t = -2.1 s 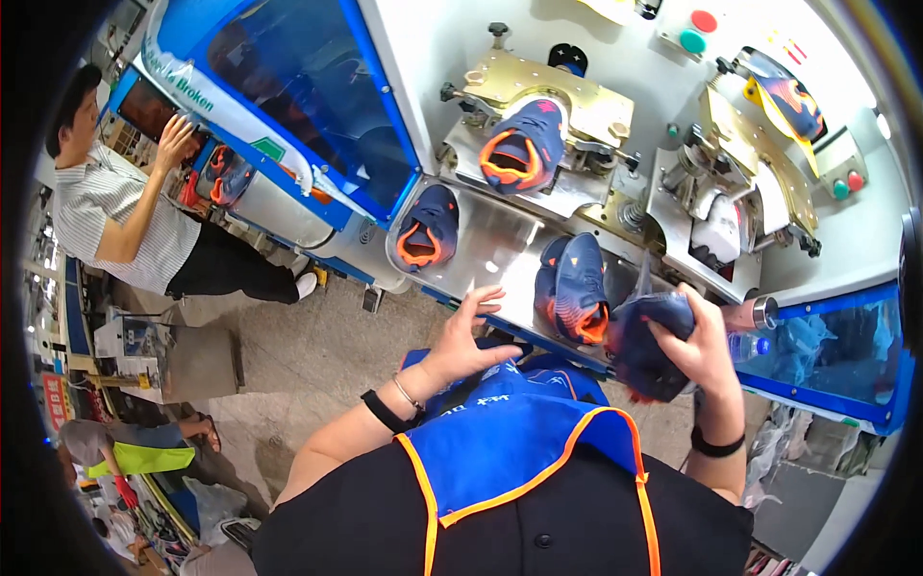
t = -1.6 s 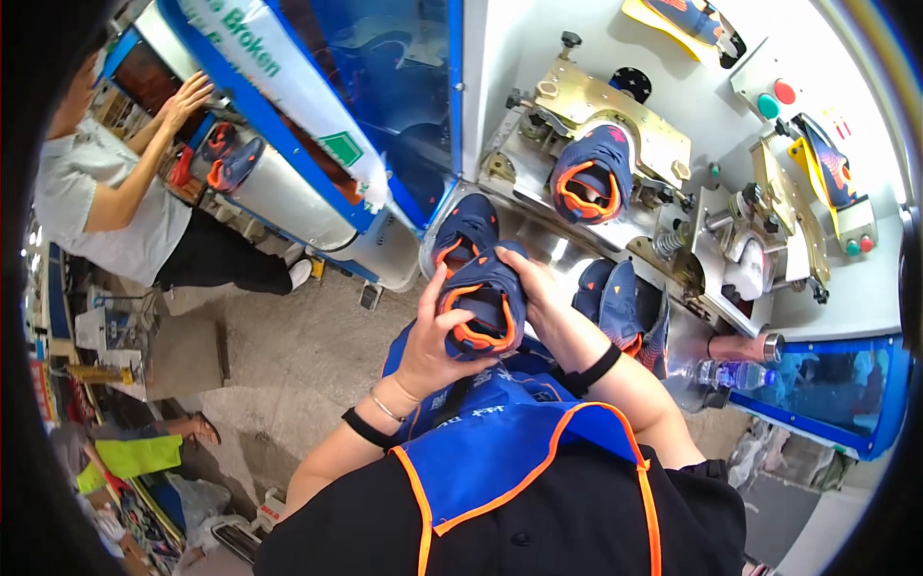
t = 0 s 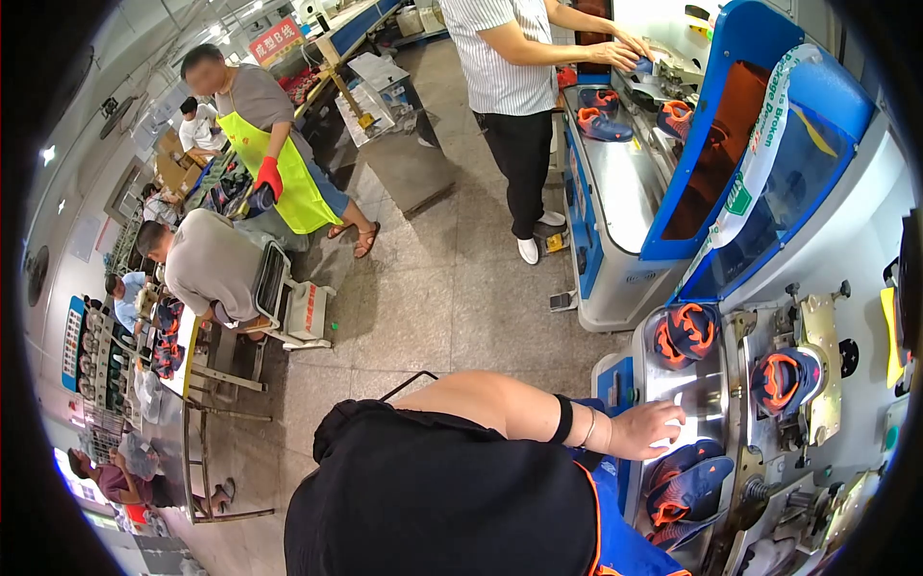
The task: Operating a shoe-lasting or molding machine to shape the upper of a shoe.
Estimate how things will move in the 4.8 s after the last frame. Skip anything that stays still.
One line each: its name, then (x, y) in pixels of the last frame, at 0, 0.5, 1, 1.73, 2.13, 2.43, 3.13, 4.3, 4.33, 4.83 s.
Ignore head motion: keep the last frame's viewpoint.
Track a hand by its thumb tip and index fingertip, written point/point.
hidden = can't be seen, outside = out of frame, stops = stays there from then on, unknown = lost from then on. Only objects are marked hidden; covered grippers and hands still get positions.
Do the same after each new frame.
navy and orange shoe upper: hidden outside outside (668, 559) (670, 571) (667, 567) outside (765, 559) (765, 559) (749, 562)
navy shoe with green insole: (257, 202) (257, 202) (257, 202) (315, 194) (553, 307) (659, 429) (692, 417) stops
left hand: (662, 450)/(666, 441) (637, 387)/(635, 383) (345, 241)/(367, 252) (307, 214)/(312, 206) (480, 329)/(492, 323) (609, 409)/(625, 405) (667, 541)/(687, 539) (748, 564)/(737, 570) stops

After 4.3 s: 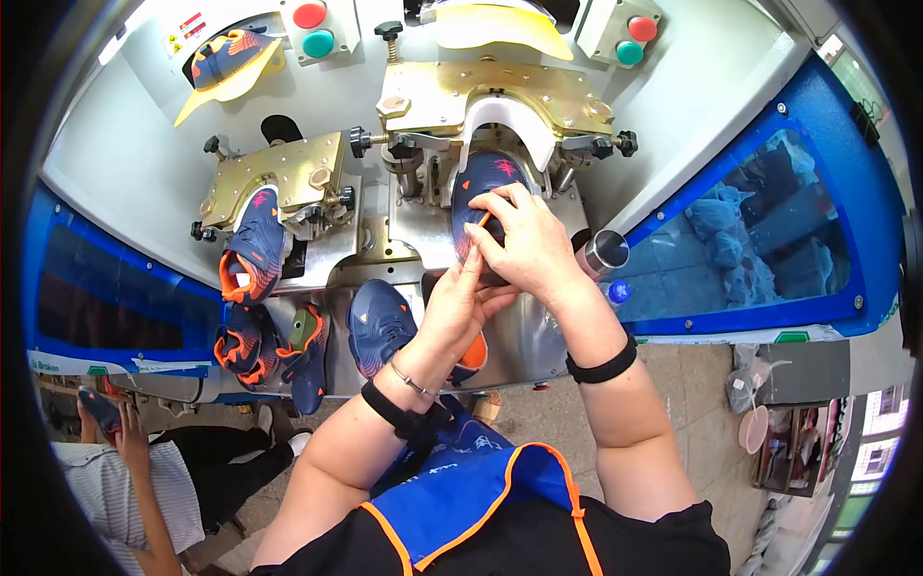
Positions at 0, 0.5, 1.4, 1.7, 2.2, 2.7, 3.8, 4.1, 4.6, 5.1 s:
navy and orange shoe upper: (486, 202) (495, 219) (490, 207) (489, 204) (492, 209) (485, 213) (496, 222) stops
navy and orange shoe upper: (382, 325) (382, 325) (382, 325) (382, 325) (382, 325) (382, 325) outside (501, 0) stops
left hand: (471, 244)/(496, 244) (473, 247)/(500, 252) (482, 252)/(502, 256) (483, 254)/(504, 258) (478, 260)/(502, 267) (472, 315)/(481, 323) (328, 381)/(336, 385) (324, 401)/(333, 404) (347, 387)/(357, 390) (339, 393)/(348, 396)
right hand: (474, 232)/(481, 207) (464, 189)/(501, 167) (473, 222)/(481, 195) (475, 223)/(482, 195) (474, 227)/(478, 195) (472, 242)/(476, 212) (517, 3)/outside (591, 40)/(629, 34) (443, 239)/(436, 237) (376, 351)/(377, 354)

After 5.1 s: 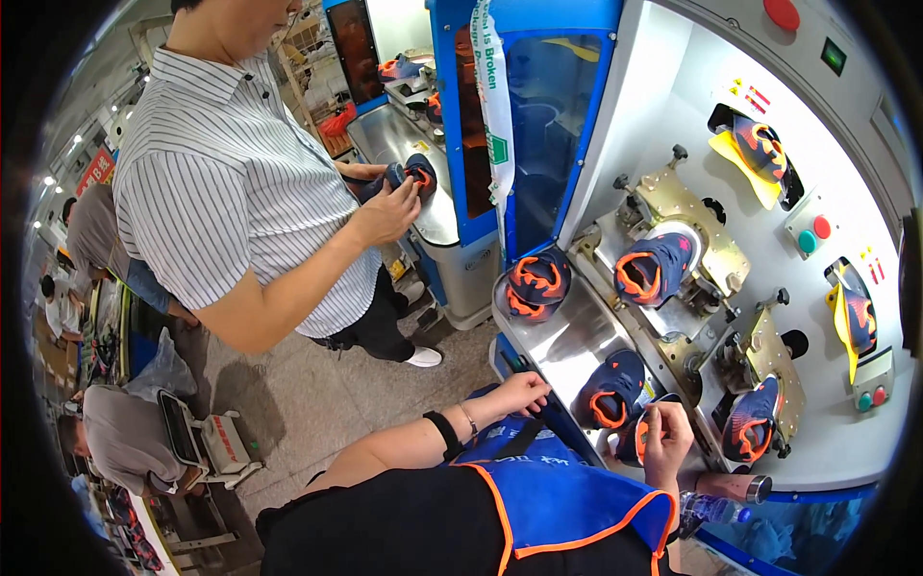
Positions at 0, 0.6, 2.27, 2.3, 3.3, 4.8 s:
navy and orange shoe upper: (759, 147) (759, 147) (759, 147) (759, 147) (759, 147) (659, 262)
navy and orange shoe upper: (613, 389) (621, 387) (654, 282) (654, 297) (675, 475) (682, 453)
navy and orange shoe upper: hidden hidden (621, 386) (624, 388) (598, 374) (598, 374)
navy shoe upper with orange lining: (646, 429) (646, 429) (646, 429) (646, 429) (657, 417) (664, 389)
left hand: (550, 386)/(546, 392) (545, 383)/(539, 389) (649, 322)/(635, 301) (643, 341)/(632, 317) (612, 447)/(624, 430) (627, 272)/(639, 281)
right hand: (652, 411)/(649, 412) (608, 429)/(607, 418) (621, 441)/(629, 432) (622, 441)/(633, 429) (647, 500)/(668, 496) (634, 282)/(651, 275)

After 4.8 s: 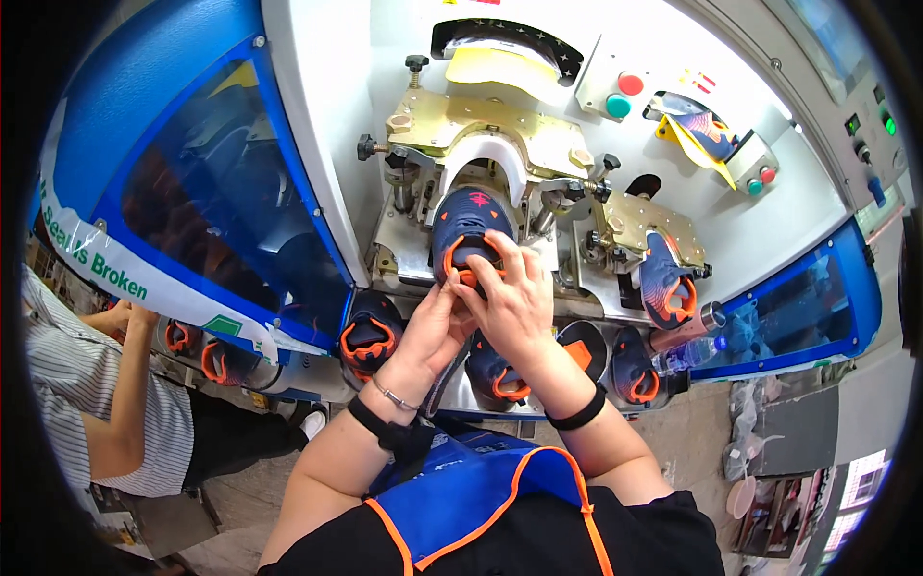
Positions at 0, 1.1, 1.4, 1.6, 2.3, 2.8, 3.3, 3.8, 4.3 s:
navy and orange shoe upper: (443, 368) (443, 368) (443, 368) (443, 368) (443, 368) (443, 368) (443, 368) (452, 360) (469, 371)
navy and orange shoe upper: (498, 372) (498, 372) (498, 372) (501, 356) (531, 104) (507, 44) hidden hidden hidden
left hand: (448, 274)/(466, 268) (442, 262)/(462, 271) (439, 264)/(461, 278) (439, 270)/(453, 284) (447, 277)/(450, 293) (451, 280)/(452, 293) (435, 281)/(442, 293) (451, 364)/(437, 336) (468, 355)/(454, 337)
right hand: (466, 285)/(477, 265) (460, 282)/(477, 268) (522, 344)/(536, 318) (526, 404)/(532, 384) (558, 160)/(578, 140) (540, 111)/(571, 97) (608, 246)/(607, 247) (532, 407)/(538, 413) (536, 401)/(538, 396)

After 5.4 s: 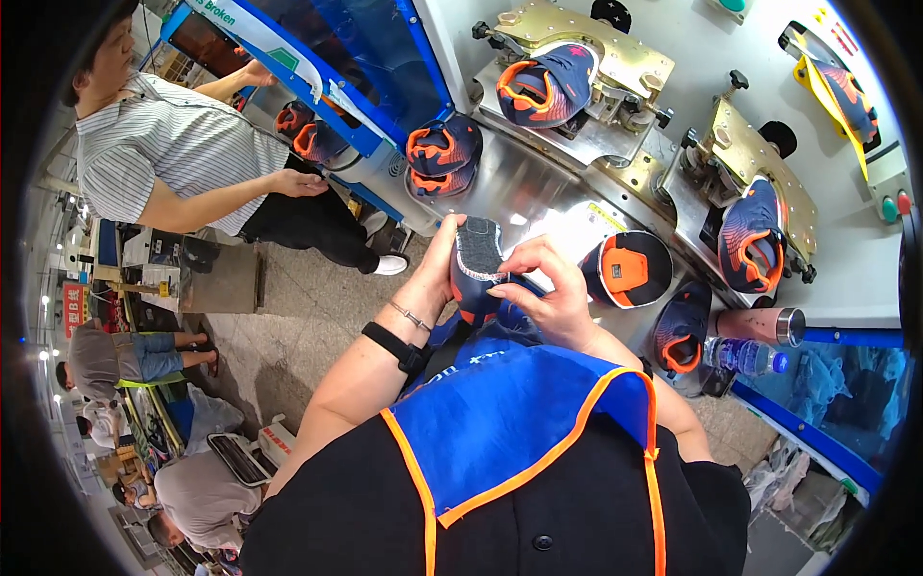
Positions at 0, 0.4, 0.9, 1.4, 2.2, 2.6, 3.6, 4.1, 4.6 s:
navy and orange shoe upper: (476, 266) (480, 272) (478, 273) (479, 275) (467, 265) (472, 275) (491, 282) (486, 277) (466, 270)
left hand: (462, 212)/(491, 230) (468, 217)/(494, 235) (463, 217)/(487, 232) (466, 219)/(491, 235) (446, 210)/(476, 224) (459, 218)/(483, 234) (486, 227)/(503, 245) (481, 224)/(502, 240) (454, 207)/(481, 227)
right hand: (495, 294)/(508, 267) (506, 292)/(515, 281) (506, 306)/(516, 286) (510, 302)/(524, 294) (547, 299)/(542, 292) (517, 306)/(506, 291) (522, 305)/(526, 291) (656, 230)/(638, 246) (798, 311)/(805, 286)

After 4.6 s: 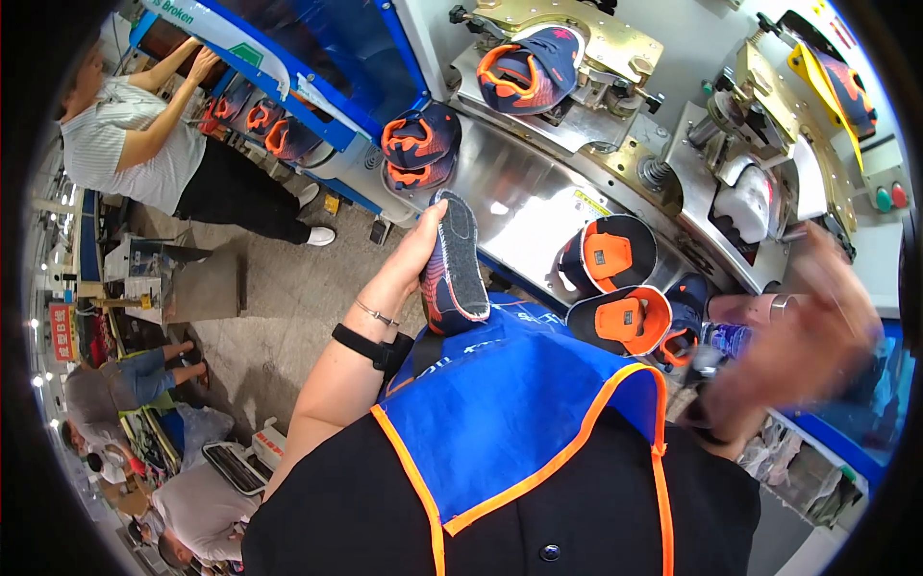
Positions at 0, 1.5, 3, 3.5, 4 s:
navy and orange shoe upper: (454, 265) (425, 266) (413, 263) (353, 251) (376, 240)
left hand: (440, 200)/(467, 220) (429, 209)/(428, 188) (406, 290)/(439, 196) (345, 253)/(376, 210) (367, 245)/(403, 200)
right hand: (800, 306)/(806, 281) (497, 242)/(485, 211) (836, 353)/(849, 350) (861, 370)/(852, 396) (807, 288)/(809, 305)

